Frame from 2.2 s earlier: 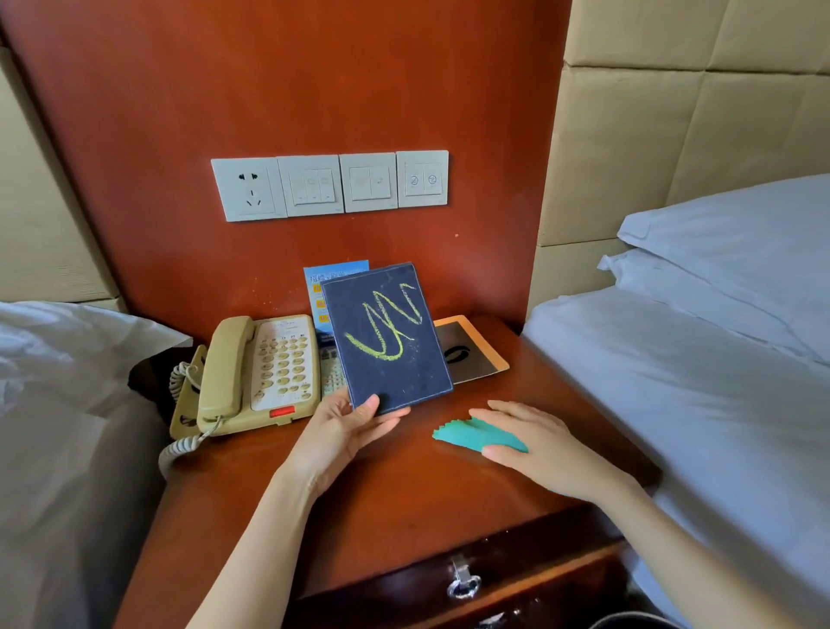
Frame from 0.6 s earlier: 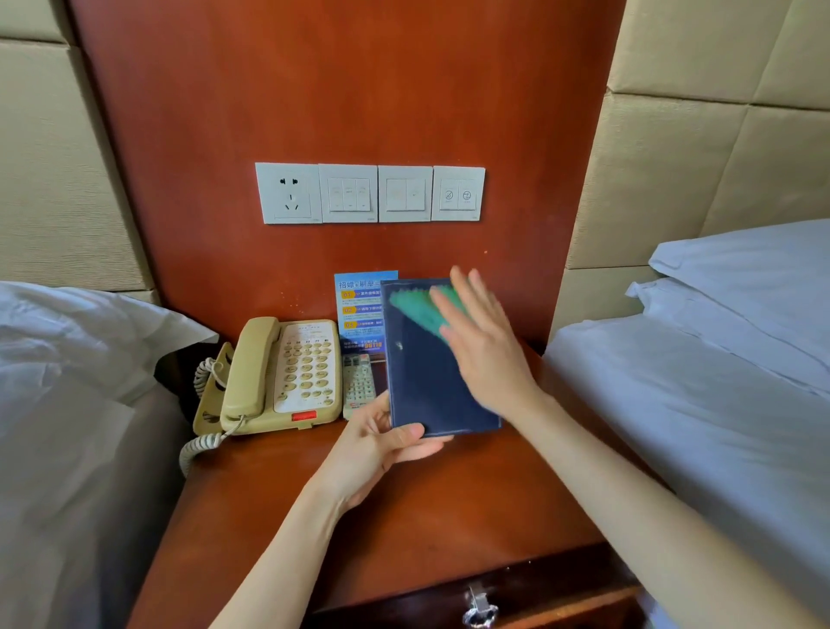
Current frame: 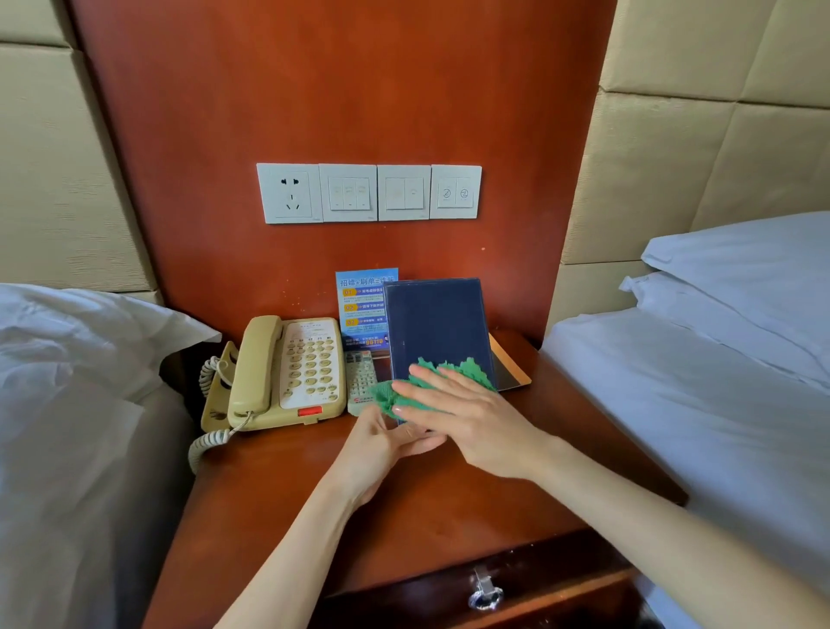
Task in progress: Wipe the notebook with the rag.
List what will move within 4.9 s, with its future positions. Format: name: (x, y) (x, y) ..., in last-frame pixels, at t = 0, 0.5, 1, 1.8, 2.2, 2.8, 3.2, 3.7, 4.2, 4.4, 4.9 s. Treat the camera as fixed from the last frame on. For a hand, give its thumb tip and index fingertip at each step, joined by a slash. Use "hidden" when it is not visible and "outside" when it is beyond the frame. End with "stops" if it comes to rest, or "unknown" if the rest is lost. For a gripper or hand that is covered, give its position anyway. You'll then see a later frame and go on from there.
dark blue notebook: (440, 348) (428, 352) (461, 378) (432, 339) (431, 356) (426, 361) (431, 354) (447, 408) (442, 396) (416, 378) (400, 354)
green rag: (432, 385) (420, 379) (458, 297) (429, 388) (436, 325) (469, 384) (507, 390) (508, 364) (479, 341) (469, 358) (463, 383)
left hand: (432, 421)/(441, 394) (422, 419)/(430, 399) (442, 434)/(449, 396) (415, 411)/(425, 384) (420, 416)/(424, 383) (420, 423)/(421, 387) (403, 372)/(406, 350) (436, 425)/(374, 344) (418, 345)/(414, 340) (382, 338)/(384, 341) (343, 345)/(351, 341)
right hand: (442, 416)/(393, 400) (433, 411)/(385, 387) (455, 319)/(436, 280) (445, 419)/(397, 402) (456, 359)/(427, 324) (453, 371)/(474, 330) (488, 370)/(484, 345) (480, 349)/(462, 338) (457, 320)/(450, 298) (452, 342)/(460, 319) (445, 357)/(458, 345)

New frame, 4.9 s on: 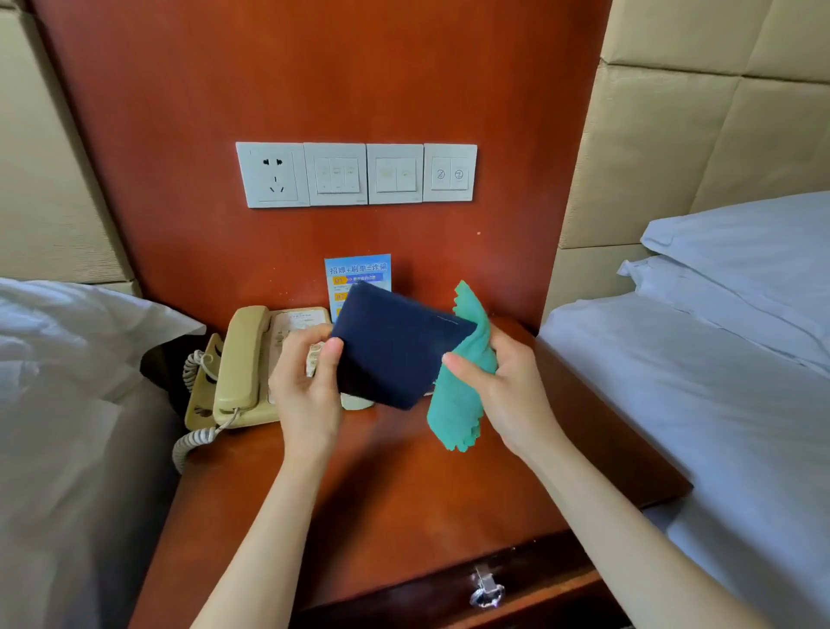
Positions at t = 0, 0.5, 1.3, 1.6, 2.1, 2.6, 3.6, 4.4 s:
dark blue notebook: (394, 346) (404, 363) (446, 391) (447, 388) (444, 396) (458, 424) (440, 381) (412, 362)
green rag: (462, 376) (453, 420) (393, 306) (471, 343) (475, 350) (430, 327) (442, 350) (451, 365)
left hand: (333, 337)/(341, 333) (361, 354)/(397, 352) (406, 369)/(417, 342) (412, 373)/(422, 343) (404, 375)/(419, 348) (417, 386)/(431, 360) (395, 372)/(405, 345) (366, 360)/(375, 333)
right hand: (443, 348)/(456, 336) (476, 411)/(439, 391) (411, 318)/(402, 292) (474, 299)/(473, 309) (465, 311)/(470, 319) (424, 290)/(431, 300) (464, 368)/(439, 334) (456, 392)/(437, 340)

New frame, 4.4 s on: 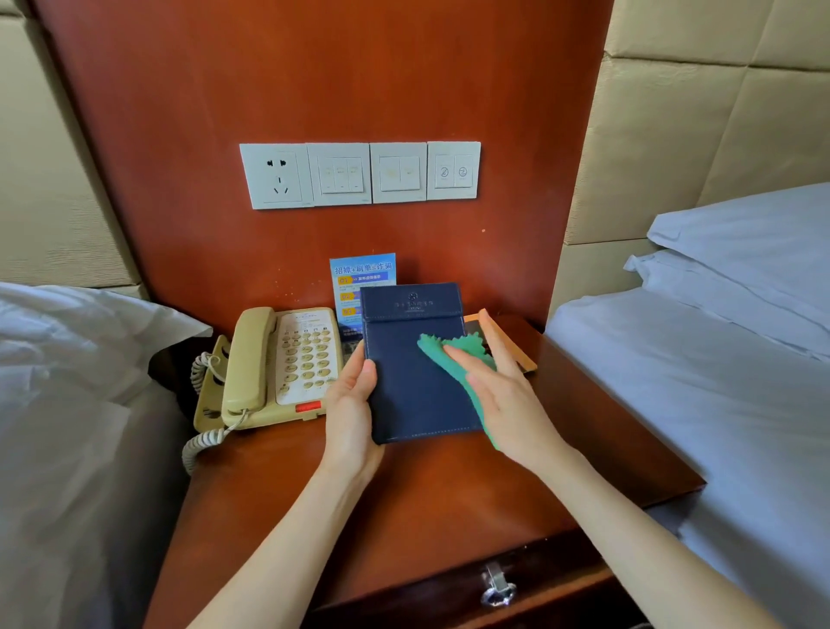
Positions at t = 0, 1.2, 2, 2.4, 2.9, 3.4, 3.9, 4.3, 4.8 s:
dark blue notebook: (420, 361) (415, 369) (449, 348) (430, 361) (390, 330) (397, 334) (396, 337) (411, 347) (421, 358)
green rag: (459, 363) (473, 399) (521, 319) (511, 336) (413, 394) (416, 397) (458, 373) (494, 379) (509, 400)
left hand: (374, 359)/(382, 333) (367, 365)/(380, 341) (378, 344)/(394, 339) (386, 352)/(382, 351) (366, 349)/(367, 342) (364, 354)/(374, 351) (370, 353)/(371, 346) (380, 351)/(382, 342) (382, 354)/(382, 349)
right hand: (465, 391)/(445, 339) (469, 351)/(471, 363) (495, 298)/(491, 301) (495, 307)/(494, 306) (417, 359)/(412, 346) (402, 378)/(405, 361) (454, 350)/(461, 333) (482, 352)/(502, 329) (504, 368)/(513, 326)

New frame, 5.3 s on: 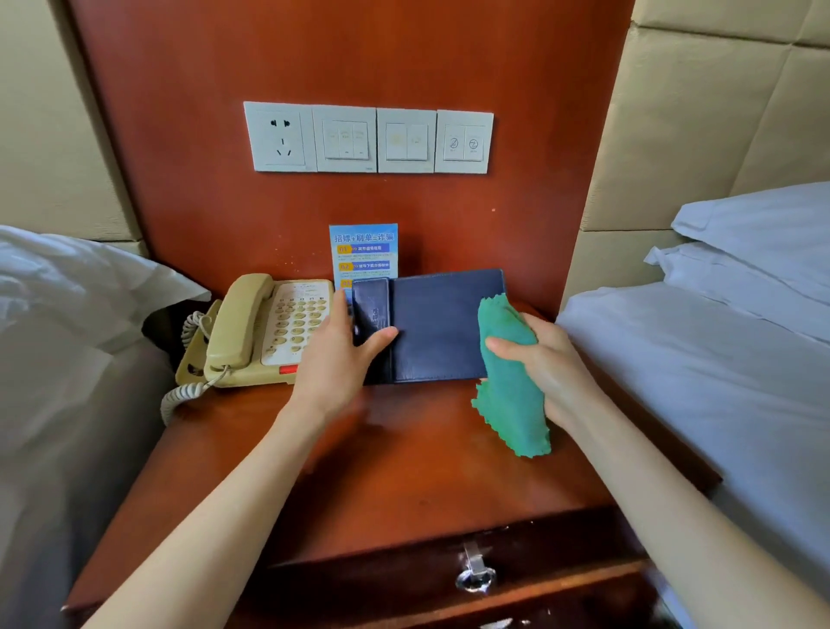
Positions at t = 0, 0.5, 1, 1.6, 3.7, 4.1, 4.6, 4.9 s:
dark blue notebook: (425, 327) (435, 330) (430, 340) (452, 373) (446, 364) (449, 372) (447, 385) (452, 377)
green rag: (510, 376) (510, 383) (518, 374) (407, 348) (403, 377) (422, 401) (517, 398) (513, 374)
left hand: (394, 327)/(368, 305) (363, 348)/(359, 318) (343, 333)/(368, 339) (351, 344)/(380, 346) (338, 346)/(356, 352) (344, 348)/(358, 354) (363, 328)/(392, 347) (410, 373)/(395, 311)
right hand: (482, 342)/(487, 310) (493, 344)/(497, 329) (517, 332)/(534, 296) (398, 362)/(379, 342) (431, 409)/(390, 379) (451, 436)/(405, 409) (496, 341)/(481, 326) (522, 324)/(507, 310)

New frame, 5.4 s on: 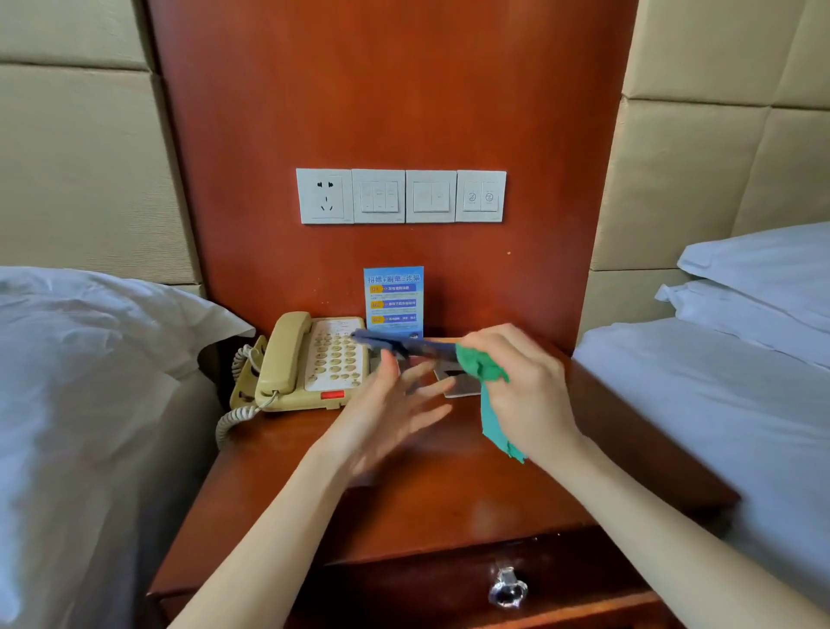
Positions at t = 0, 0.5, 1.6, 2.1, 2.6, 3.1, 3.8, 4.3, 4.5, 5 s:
dark blue notebook: (421, 346) (426, 367) (436, 406) (441, 408) (403, 400) (388, 384) (411, 354) (412, 353) (427, 364) (440, 381)
green rag: (493, 396) (520, 356) (451, 353) (429, 324) (446, 399) (477, 413) (492, 383) (499, 389) (501, 346) (500, 329)
left hand: (404, 345)/(420, 342) (376, 343)/(400, 337) (390, 350)/(425, 355) (395, 354)/(408, 390) (355, 355)/(379, 377) (329, 361)/(358, 373) (425, 363)/(421, 346) (372, 340)/(394, 326) (385, 344)/(407, 334) (400, 355)/(424, 347)
right hand: (498, 368)/(464, 344) (528, 293)/(536, 277) (466, 409)/(415, 361) (431, 352)/(387, 315) (464, 437)/(424, 389) (507, 428)/(466, 404) (481, 398)/(476, 366) (487, 376)/(503, 350) (492, 337)/(491, 302) (504, 325)/(511, 277)

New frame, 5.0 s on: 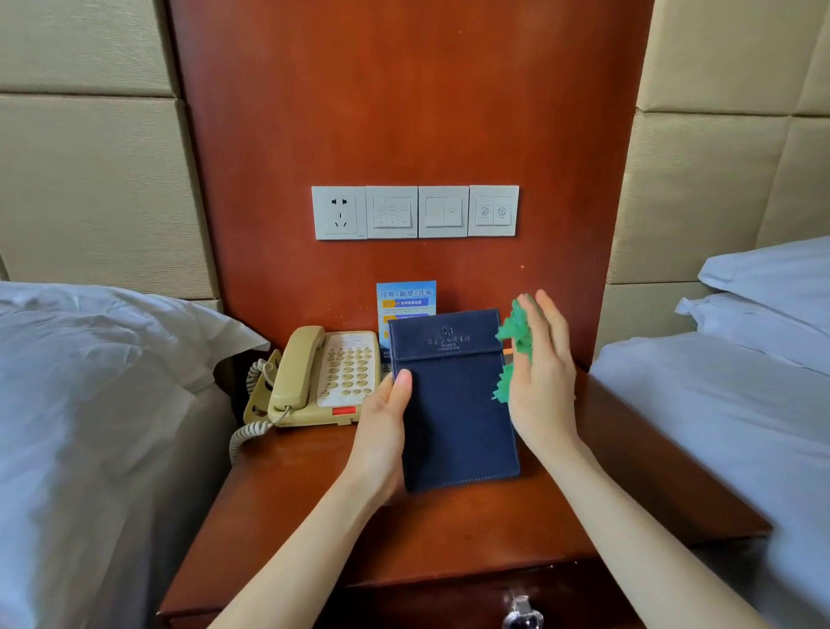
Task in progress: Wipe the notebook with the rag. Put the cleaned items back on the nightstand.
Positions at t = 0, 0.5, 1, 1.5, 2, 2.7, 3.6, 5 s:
dark blue notebook: (453, 398) (458, 430) (414, 395) (399, 376) (420, 407) (379, 389) (503, 360) (487, 373)
green rag: (514, 345) (484, 382) (485, 421) (410, 451) (425, 351) (488, 457) (512, 462) (516, 434)
left hand: (412, 371)/(436, 363) (417, 379)/(447, 389) (364, 370)/(390, 371) (340, 351)/(417, 356) (361, 356)/(420, 356) (323, 362)/(374, 359) (387, 373)/(402, 363) (426, 382)/(439, 363)
right hand: (517, 342)/(524, 293) (477, 341)/(484, 341) (454, 389)/(459, 390) (394, 445)/(385, 394) (421, 329)/(427, 309) (489, 466)/(479, 393) (524, 372)/(522, 368) (508, 415)/(495, 398)

